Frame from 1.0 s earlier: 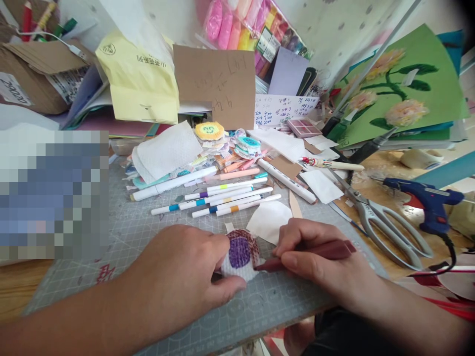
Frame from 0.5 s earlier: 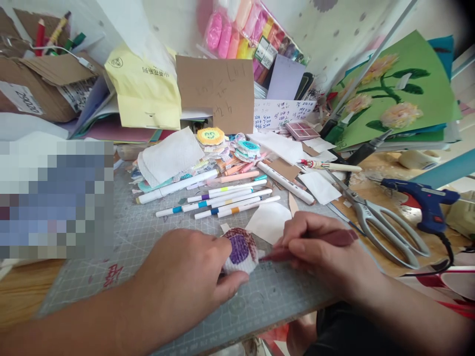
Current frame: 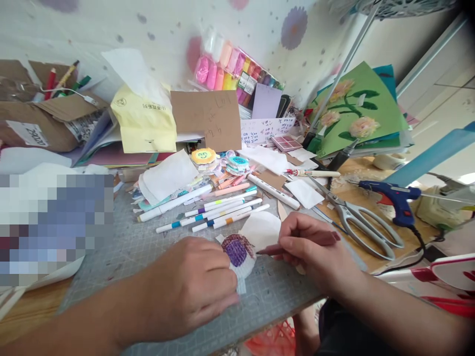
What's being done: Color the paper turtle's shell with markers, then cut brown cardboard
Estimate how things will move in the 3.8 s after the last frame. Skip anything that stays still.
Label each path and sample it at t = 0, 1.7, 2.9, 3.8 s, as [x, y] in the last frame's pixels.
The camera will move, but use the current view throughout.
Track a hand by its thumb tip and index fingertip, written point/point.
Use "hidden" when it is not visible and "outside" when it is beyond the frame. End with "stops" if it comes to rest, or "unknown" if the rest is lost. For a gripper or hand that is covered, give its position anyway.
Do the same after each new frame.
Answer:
brown marker: [298, 244] [295, 252] stops
left hand: [238, 287]/[223, 297] [235, 283]/[233, 298] [226, 269]/[231, 286] [239, 287]/[235, 301]
right hand: [275, 237]/[284, 244] [271, 247]/[283, 255] [274, 249]/[285, 257] [271, 248]/[279, 252]

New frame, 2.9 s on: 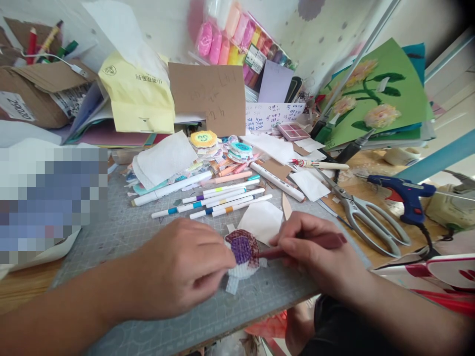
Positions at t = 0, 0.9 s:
left hand: [224, 258]/[229, 275] [238, 277]/[232, 291]

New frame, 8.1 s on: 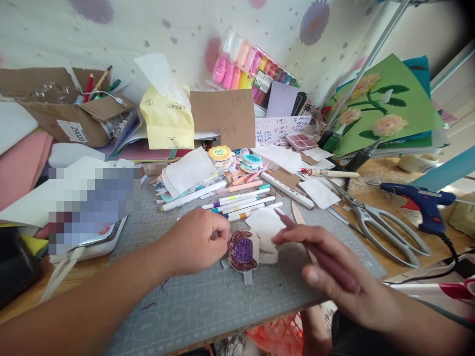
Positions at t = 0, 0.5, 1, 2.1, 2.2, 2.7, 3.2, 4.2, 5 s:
brown marker: [321, 254] [298, 242] [269, 255] [283, 236] [283, 236] [287, 234] [291, 238] [296, 254] [299, 253]
left hand: [217, 243]/[219, 252] [228, 273]/[240, 231] [237, 265]/[240, 237] [231, 265]/[238, 238] [231, 264]/[238, 237] stops
right hand: [301, 273]/[285, 242] [284, 242]/[284, 239] [254, 254]/[251, 255] [269, 232]/[271, 237] [271, 231]/[274, 238] [273, 232]/[277, 239] [278, 235]/[280, 242] [280, 248]/[284, 255] [284, 248]/[286, 255]

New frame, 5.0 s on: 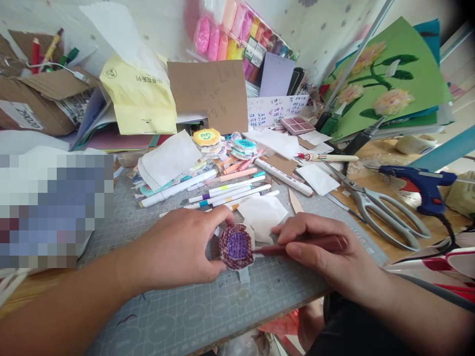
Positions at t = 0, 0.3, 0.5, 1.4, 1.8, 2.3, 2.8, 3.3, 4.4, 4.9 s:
brown marker: [299, 246] [299, 238] [301, 243] [302, 248] [302, 239] [304, 248] [299, 245] [297, 243] [294, 226] [292, 226]
right hand: [282, 242]/[284, 250] [283, 239]/[284, 246] [284, 242]/[286, 249] [285, 242]/[288, 250] [285, 239]/[287, 247] [288, 251]/[291, 259] [282, 245]/[283, 251] [278, 237]/[279, 246] [275, 220]/[278, 230] [273, 222]/[278, 232]

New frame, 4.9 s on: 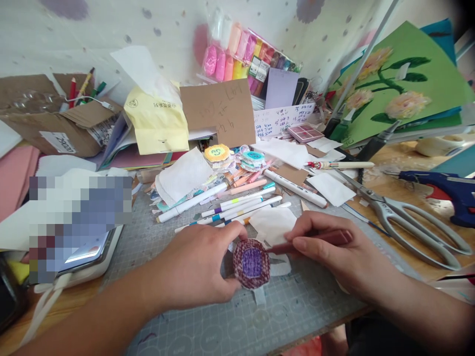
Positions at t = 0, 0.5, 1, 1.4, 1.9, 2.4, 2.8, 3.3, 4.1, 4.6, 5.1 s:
brown marker: [310, 243] [312, 242] [302, 232] [300, 231] [306, 233] [310, 237] [309, 237] [311, 243] [308, 237] [314, 249] [308, 242]
right hand: [289, 239]/[295, 249] [290, 234]/[296, 245] [282, 227]/[290, 238] [279, 224]/[285, 234] [284, 226]/[293, 237] [287, 229]/[297, 241] [290, 232]/[298, 242] [292, 234]/[301, 244] [290, 232]/[297, 242] [293, 240]/[305, 253] [290, 239]/[299, 252]

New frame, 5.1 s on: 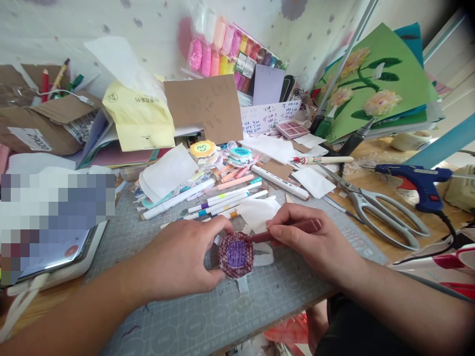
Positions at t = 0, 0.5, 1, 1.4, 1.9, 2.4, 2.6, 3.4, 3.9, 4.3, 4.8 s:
brown marker: [286, 231] [291, 236] [292, 237] [290, 232] [287, 231] [292, 230] [295, 225] [295, 210] [297, 235] [293, 233] [293, 234]
left hand: [221, 268]/[230, 242] [221, 268]/[231, 241] [221, 268]/[230, 240] [220, 268]/[230, 240] [221, 271]/[231, 241] [222, 267]/[232, 241] [224, 271]/[233, 242] [238, 290]/[224, 243] [220, 273]/[240, 230] [224, 269]/[239, 239] [223, 267]/[238, 239]
right hand: [269, 230]/[277, 241] [274, 232]/[283, 241] [275, 229]/[284, 240] [276, 230]/[284, 240] [270, 226]/[277, 237] [276, 222]/[284, 234] [276, 219]/[283, 229] [284, 201]/[288, 210] [280, 227]/[287, 238] [277, 231]/[281, 239] [273, 229]/[281, 238]

